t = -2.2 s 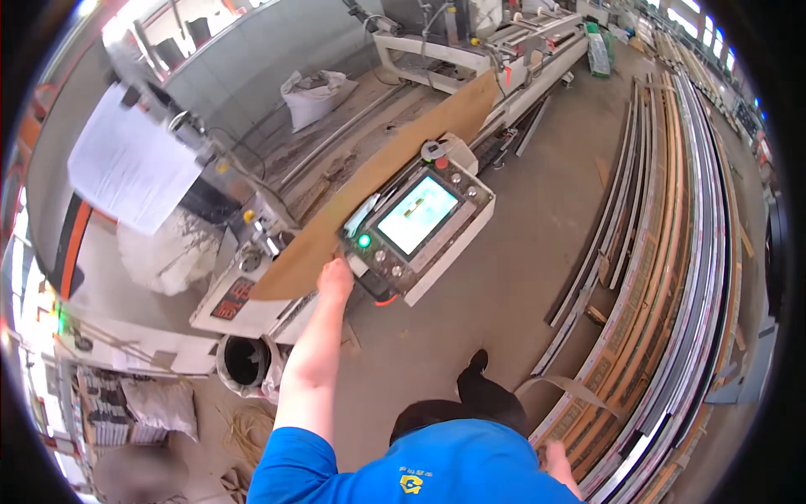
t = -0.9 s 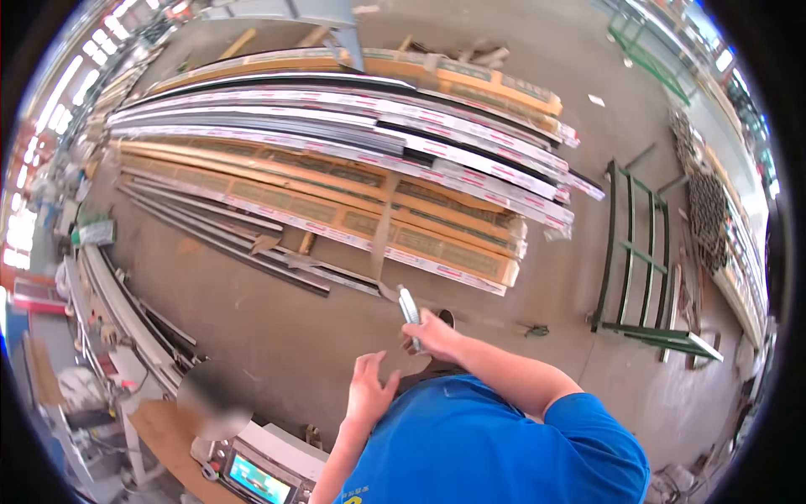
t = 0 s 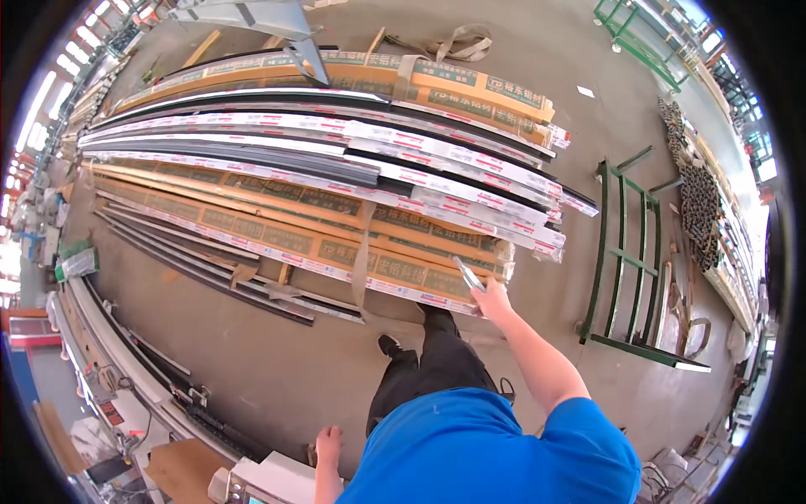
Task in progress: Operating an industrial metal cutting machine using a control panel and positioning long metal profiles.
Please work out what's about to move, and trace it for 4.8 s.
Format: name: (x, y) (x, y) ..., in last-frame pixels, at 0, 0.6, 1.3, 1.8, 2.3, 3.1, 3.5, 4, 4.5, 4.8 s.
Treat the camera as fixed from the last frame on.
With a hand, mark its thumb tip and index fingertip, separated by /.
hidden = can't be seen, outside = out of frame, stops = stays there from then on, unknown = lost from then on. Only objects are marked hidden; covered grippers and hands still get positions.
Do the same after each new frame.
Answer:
silver utility knife: (469, 276) (442, 154) (600, 232) (488, 214) (480, 226) (585, 268) (542, 221) (531, 192) (518, 161) (510, 142)
left hand: (335, 429)/(338, 431) (381, 457)/(381, 458) (356, 420)/(355, 426) (351, 420)/(351, 423) (359, 452)/(360, 457) (339, 416)/(337, 422) (339, 396)/(333, 401) (341, 417)/(341, 421) (349, 423)/(350, 429) (358, 412)/(358, 417)
right hand: (476, 288)/(482, 288) (446, 169)/(439, 158) (601, 242)/(603, 238) (499, 227)/(494, 214) (495, 237)/(486, 225) (588, 278)/(590, 280) (539, 230)/(537, 232) (562, 215)/(565, 215) (575, 195)/(577, 196) (514, 150)/(514, 143)

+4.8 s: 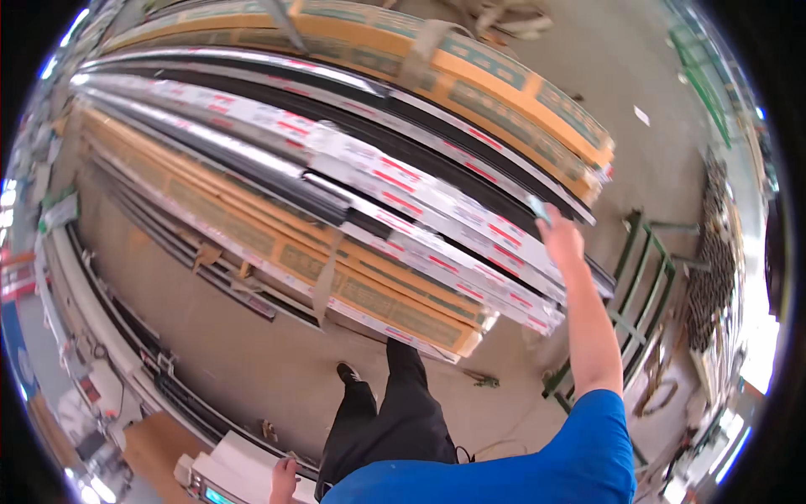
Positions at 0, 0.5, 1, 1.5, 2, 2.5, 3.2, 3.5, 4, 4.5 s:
silver utility knife: (539, 210) (301, 153) (282, 215) (265, 289) (257, 340) (84, 245) (102, 177) (110, 156) (79, 114) (87, 103)
left hand: (292, 465)/(293, 463) (341, 495)/(336, 490) (365, 495)/(356, 484) (255, 443)/(262, 442) (192, 413)/(197, 412) (142, 379)/(145, 378) (65, 265)/(68, 265) (65, 235)/(68, 239) (58, 228)/(60, 231) (44, 178)/(46, 180)
right hand: (540, 223)/(545, 209) (316, 163)/(310, 152) (448, 219)/(453, 214) (268, 303)/(279, 287) (255, 338)/(261, 345) (83, 253)/(87, 243) (129, 203)/(137, 205) (106, 157)/(110, 160) (75, 119)/(81, 114) (84, 106)/(87, 105)

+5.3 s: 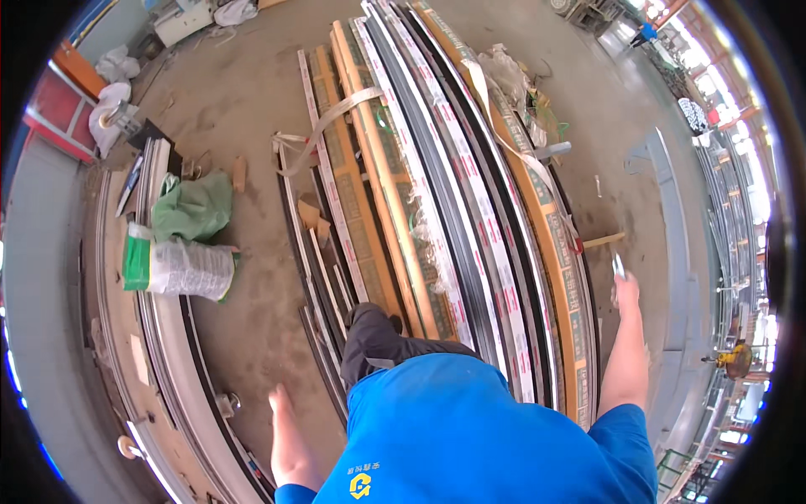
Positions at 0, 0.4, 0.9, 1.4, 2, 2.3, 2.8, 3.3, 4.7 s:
silver utility knife: (618, 267) (549, 184) (473, 167) (445, 131) (413, 74) (405, 69) (401, 38) outside (361, 22)
left hand: (280, 385)/(286, 390) (273, 346)/(283, 349) (268, 137)/(267, 144) (219, 114)/(217, 123) (245, 48)/(241, 52) (269, 16)/(265, 20) (249, 39)/(248, 42) (259, 6)/(257, 10) outside
right hand: (618, 274)/(617, 276) (551, 191)/(557, 187) (478, 160)/(475, 162) (453, 130)/(448, 129) (416, 73)/(414, 75) (409, 69)/(403, 69) (406, 38)/(402, 37) outside (362, 22)/(359, 23)

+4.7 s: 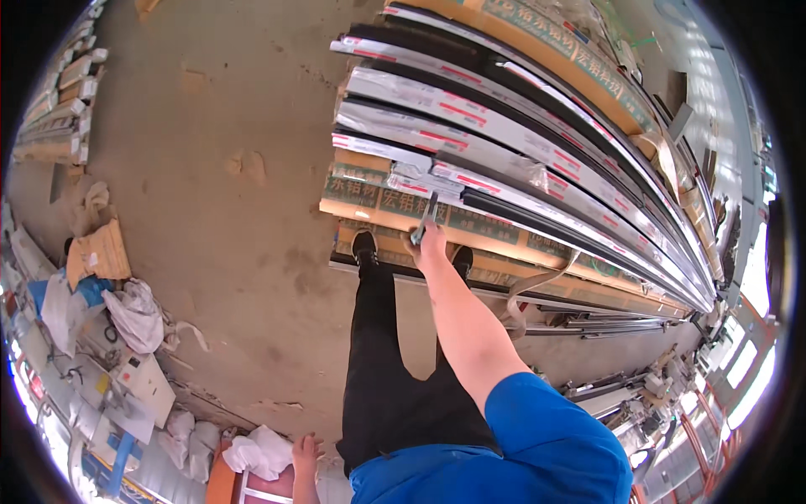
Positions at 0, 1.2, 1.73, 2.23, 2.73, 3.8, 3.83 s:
silver utility knife: (426, 220) (527, 319) (497, 419) (467, 413) (461, 417) (538, 423) (542, 423)
left hand: (308, 438)/(315, 436) (283, 364)/(280, 350) (525, 290)/(513, 277) (602, 317)/(597, 306) (611, 357)/(608, 350) (630, 384)/(628, 379) (631, 383)/(629, 378)
right hand: (427, 219)/(423, 223) (524, 330)/(524, 324) (495, 418)/(489, 417) (472, 413)/(462, 410) (465, 419)/(456, 417) (539, 426)/(534, 423) (543, 426)/(538, 423)

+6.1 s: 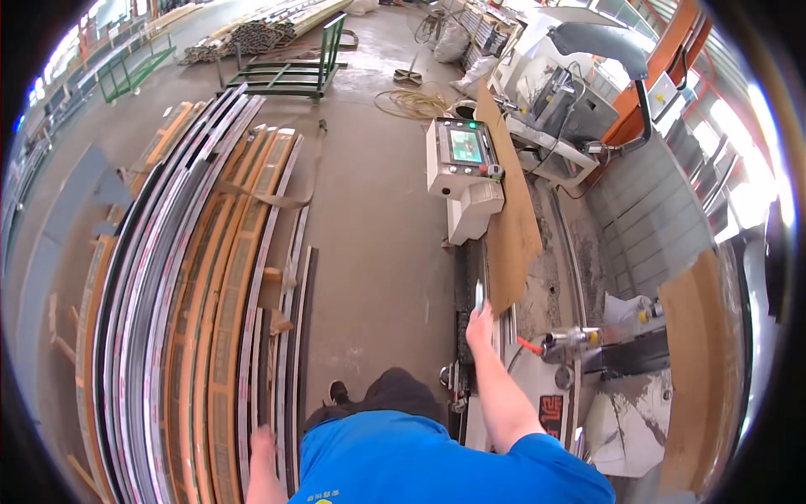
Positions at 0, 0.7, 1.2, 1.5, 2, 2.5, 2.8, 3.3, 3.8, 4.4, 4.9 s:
silver utility knife: (480, 297) (506, 153) hidden hidden hidden hidden hidden hidden hidden hidden hidden
long dark metal profile with white film: (300, 409) (300, 409) (300, 409) (300, 409) (300, 409) (300, 409) (337, 449) (315, 468) (296, 472) (305, 456) (308, 474)
left hand: (271, 431)/(272, 435) (319, 400)/(311, 399) (351, 403)/(354, 412) (358, 454)/(367, 458) (331, 452)/(338, 452) (315, 461)/(321, 459) (310, 476)/(323, 474) (301, 482)/(306, 481) (276, 473)/(281, 477) (314, 459)/(315, 458) (316, 482)/(318, 475)
right hand: (476, 310)/(486, 299) (505, 159)/(510, 159) (476, 147)/(481, 144) (387, 235)/(385, 223) (317, 360)/(313, 356) (305, 385)/(302, 383) (305, 383)/(303, 383) (293, 375)/(291, 376) (276, 381)/(266, 383) (310, 395)/(298, 399) (321, 381)/(302, 381)

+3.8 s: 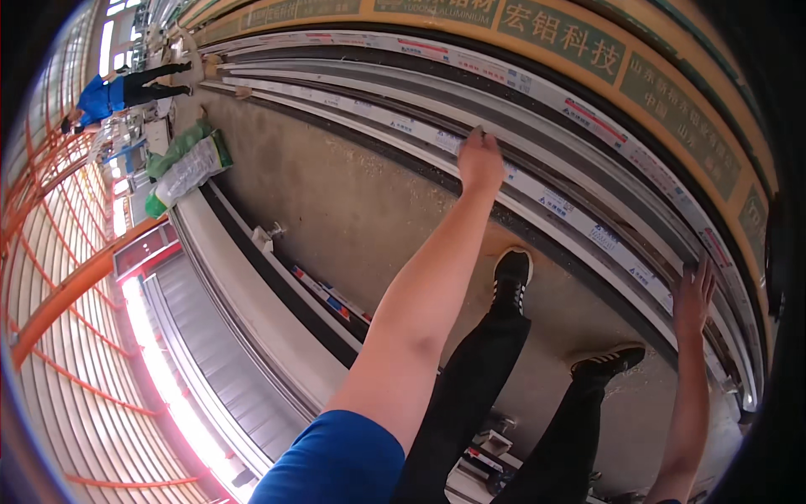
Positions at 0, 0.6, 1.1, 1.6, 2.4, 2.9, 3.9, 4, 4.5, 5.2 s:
long dark metal profile with white film: (485, 195) (518, 224) (474, 245) (486, 296) (659, 216) (591, 166) (553, 98) (553, 98) (553, 98) hidden
left hand: (491, 139)/(479, 141) (503, 217)/(504, 214) (449, 240)/(465, 235) (457, 286)/(496, 275) (627, 191)/(626, 209) (545, 158)/(509, 154) (458, 495)/(454, 468) (455, 482)/(464, 465) outside/(648, 502) unknown
right hand: (681, 288)/(691, 264) (621, 322)/(630, 295) (620, 395)/(648, 360) (658, 457)/(682, 438) unknown

